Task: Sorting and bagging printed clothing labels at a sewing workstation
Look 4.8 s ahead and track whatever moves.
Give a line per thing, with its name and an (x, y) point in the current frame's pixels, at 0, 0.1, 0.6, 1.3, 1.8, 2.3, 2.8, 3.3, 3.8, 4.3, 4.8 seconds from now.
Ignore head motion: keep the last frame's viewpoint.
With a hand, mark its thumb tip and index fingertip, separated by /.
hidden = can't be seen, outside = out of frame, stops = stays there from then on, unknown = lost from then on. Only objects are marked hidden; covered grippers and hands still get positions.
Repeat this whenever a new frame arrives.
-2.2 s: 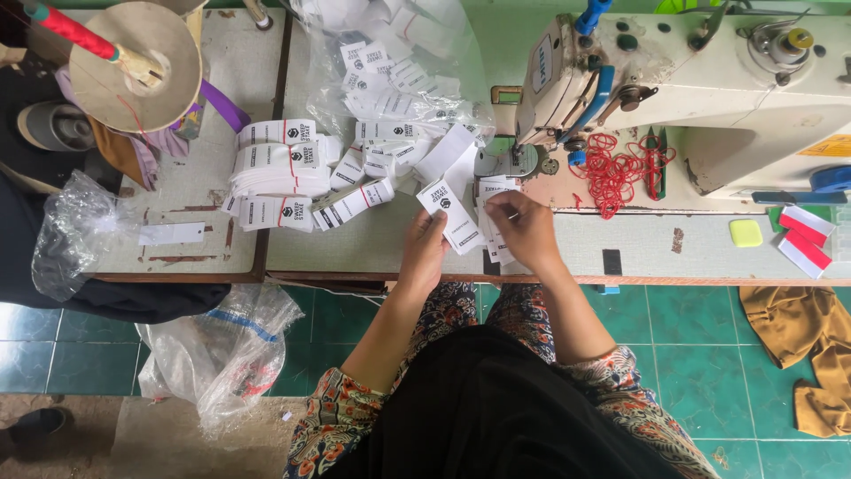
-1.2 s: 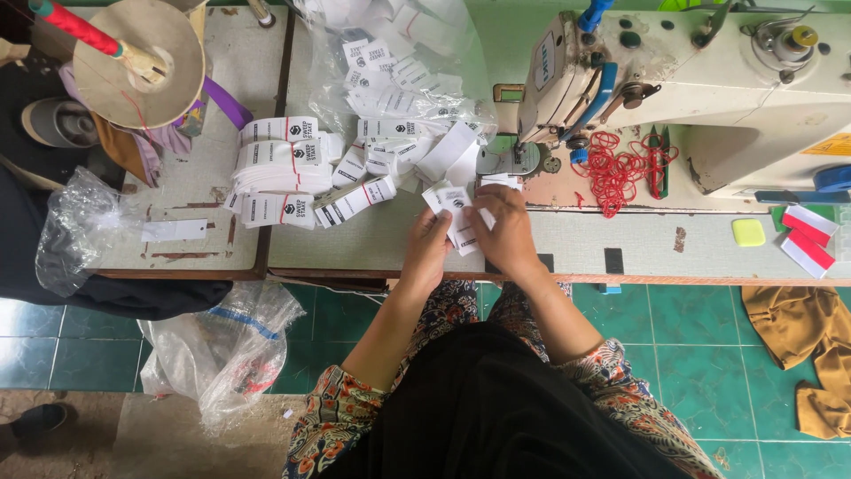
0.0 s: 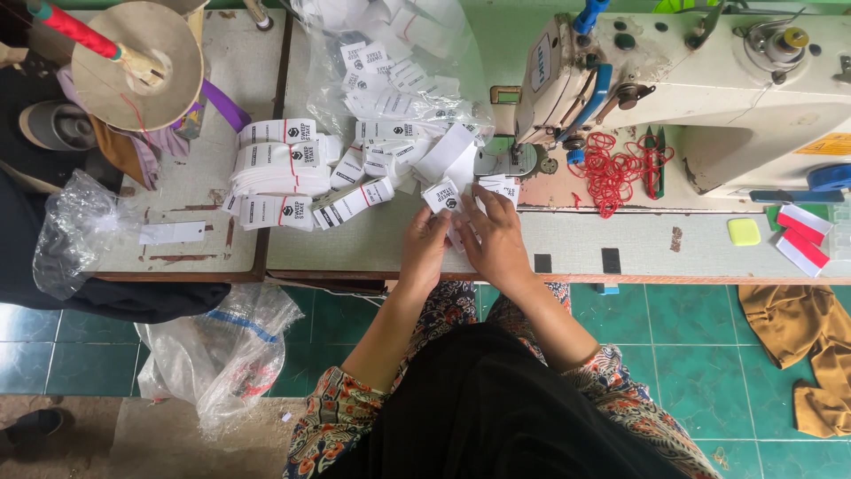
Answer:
white printed label: hidden hidden hidden hidden (467, 211) (495, 207) hidden hidden hidden hidden hidden
left hand: (448, 212)/(448, 200) (447, 213)/(448, 200) (453, 209)/(453, 199) (453, 208)/(457, 201) (453, 210)/(454, 202) (453, 210)/(452, 202) (450, 209)/(454, 203) (452, 207)/(453, 200) (449, 207)/(449, 201) (447, 209)/(449, 206) (438, 210)/(430, 193)
right hand: (461, 221)/(465, 199) (463, 219)/(465, 204) (503, 206)/(511, 195) (460, 217)/(469, 190) (479, 205)/(480, 206) (490, 201)/(496, 185) (458, 218)/(467, 188) (472, 211)/(472, 193) (472, 214)/(474, 188) (462, 220)/(475, 181) (484, 218)/(485, 210)

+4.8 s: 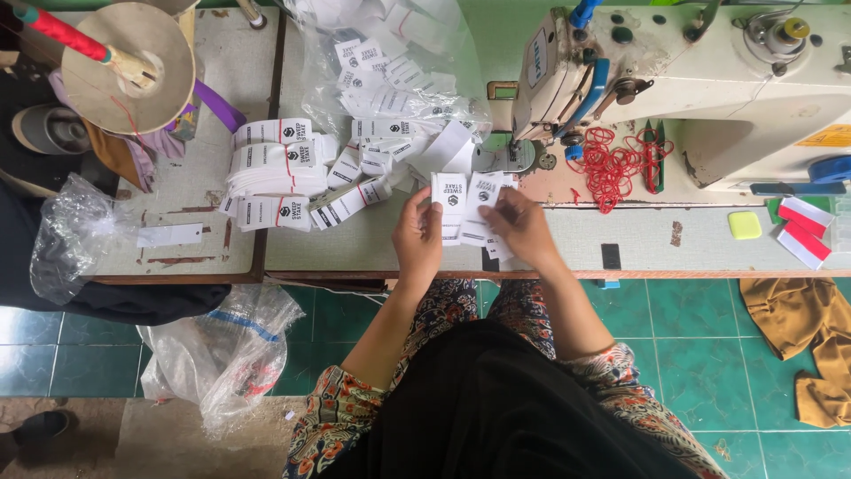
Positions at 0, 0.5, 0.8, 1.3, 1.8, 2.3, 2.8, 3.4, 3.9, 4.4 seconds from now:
white printed label: hidden hidden (461, 211) (471, 213) (496, 212) hidden hidden hidden hidden hidden
left hand: (437, 209)/(430, 192) (443, 206)/(442, 199) stops
right hand: (484, 216)/(485, 208) (465, 211)/(473, 186) (465, 213)/(466, 180) (475, 201)/(479, 194) (486, 195)/(489, 188) (465, 218)/(471, 194) (478, 212)/(487, 190) (470, 209)/(470, 190) stops

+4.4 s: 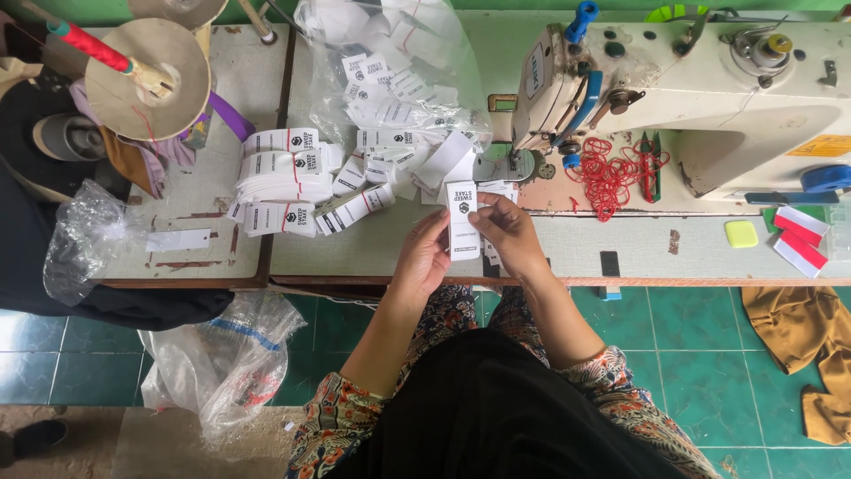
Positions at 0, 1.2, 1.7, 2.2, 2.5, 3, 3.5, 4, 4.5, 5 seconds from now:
left hand: (448, 212)/(449, 207) (445, 214)/(445, 213) (445, 213)/(448, 212) (436, 211)/(439, 211) (441, 209)/(441, 209) (446, 211)/(445, 209) (445, 213)/(445, 211) (429, 210)/(433, 212) (431, 207)/(435, 210) (444, 208)/(446, 207)
right hand: (467, 216)/(468, 198) (470, 227)/(473, 197) (466, 232)/(462, 211) (501, 205)/(506, 190) (463, 219)/(467, 202) (462, 223)/(465, 202) (461, 223)/(464, 201) (454, 225)/(463, 210) (501, 209)/(507, 197) (463, 217)/(467, 202)

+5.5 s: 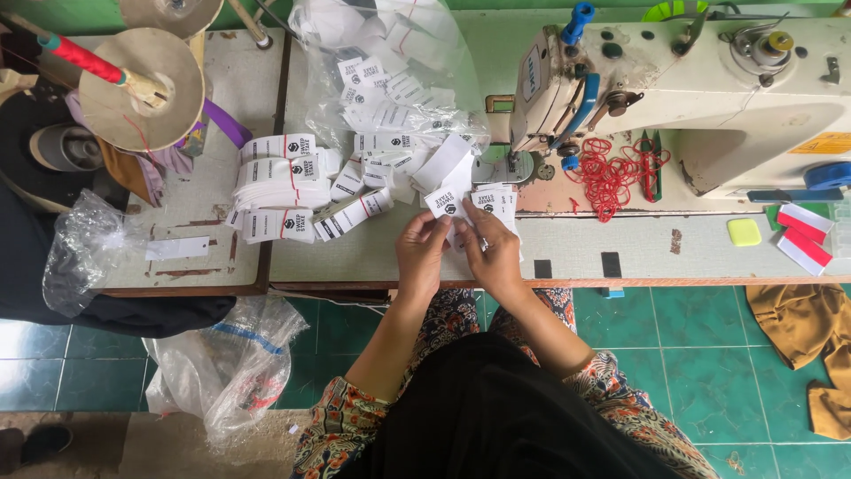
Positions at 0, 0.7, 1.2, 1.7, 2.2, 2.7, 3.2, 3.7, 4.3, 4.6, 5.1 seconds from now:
white printed label: hidden hidden hidden hidden hidden hidden hidden hidden hidden (454, 224) (486, 224)
left hand: (454, 216)/(449, 209) (449, 218)/(445, 212) (447, 218)/(444, 213) (452, 219)/(448, 211) (447, 219)/(443, 215) (445, 215)/(445, 212) (445, 217)/(442, 217) (447, 217)/(443, 217) (441, 212)/(443, 217) (434, 212)/(436, 214) (426, 210)/(429, 211)
right hand: (463, 224)/(464, 205) (458, 226)/(466, 201) (456, 227)/(458, 203) (462, 216)/(465, 206) (508, 202)/(509, 195) (465, 212)/(464, 198) (460, 217)/(461, 202) (460, 217)/(456, 205) (463, 215)/(462, 212) (452, 234)/(461, 211) (496, 225)/(506, 201)

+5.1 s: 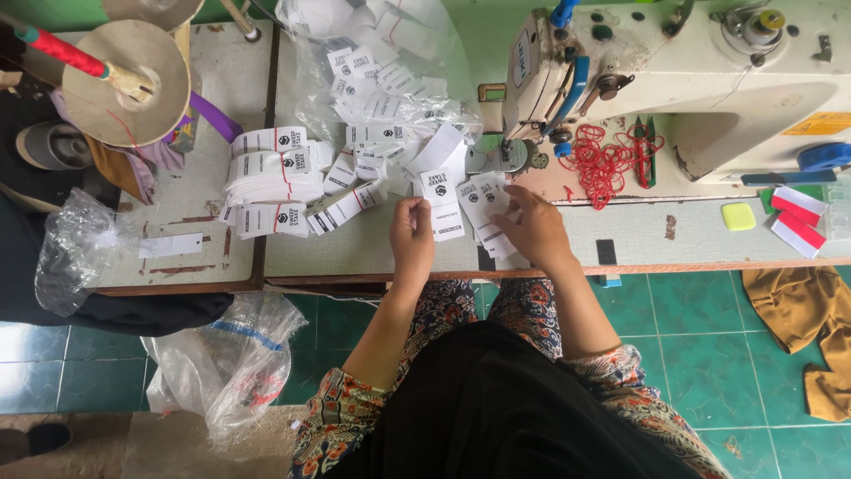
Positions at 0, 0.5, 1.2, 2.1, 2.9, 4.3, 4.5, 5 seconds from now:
stack of white printed labels: (443, 205) (459, 211) (466, 211) (483, 216) hidden hidden hidden hidden
bunch of loose white labels: (437, 152) (437, 152) (437, 152) (444, 153) (391, 191) (392, 194) (401, 208) (421, 224)
left hand: (422, 203)/(426, 204) (444, 208)/(442, 211) (454, 207)/(452, 208) (449, 177)/(435, 152) (408, 202)/(401, 185) (384, 177)/(398, 168) (382, 177)/(399, 168) (393, 180)/(432, 178)
right hand: (493, 216)/(503, 192) (459, 208)/(461, 199) (473, 203)/(475, 195) (471, 191)/(472, 178) (437, 149)/(468, 144) (453, 227)/(441, 219) (479, 212)/(467, 214) (416, 214)/(412, 203)

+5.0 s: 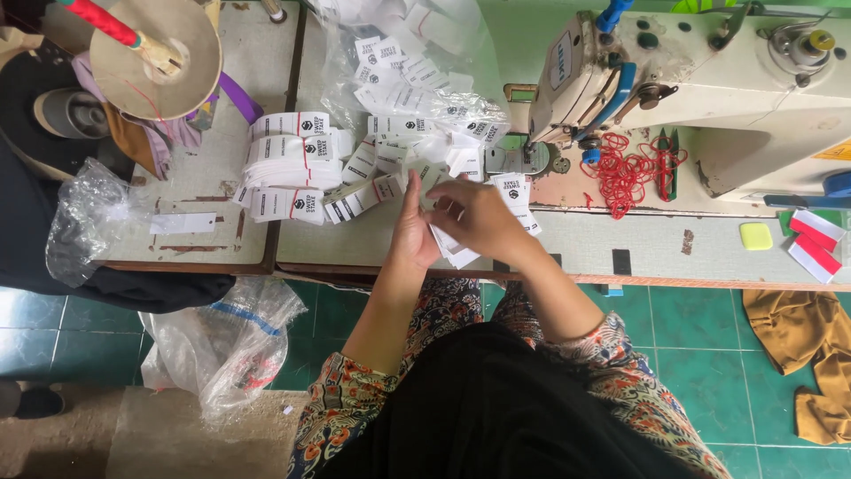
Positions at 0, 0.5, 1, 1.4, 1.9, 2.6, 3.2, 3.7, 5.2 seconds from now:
bunch of loose white labels: (441, 220) (440, 207) (435, 194) (453, 239) (428, 202) (439, 207) (457, 210) stops
left hand: (413, 173)/(451, 174) (418, 169)/(435, 162) (439, 179)/(458, 174) (472, 232)/(475, 230) (427, 187)/(443, 167) (439, 186)/(463, 181) (460, 201)/(466, 208) (463, 200)/(467, 206) (457, 206)/(456, 204)
right hand: (437, 209)/(433, 198) (453, 254)/(462, 191) (457, 221)/(458, 207) (469, 211)/(453, 202) (450, 206)/(453, 195) (464, 217)/(473, 209) (471, 214)/(481, 187) (475, 207)/(481, 189) (490, 195)/(487, 188)

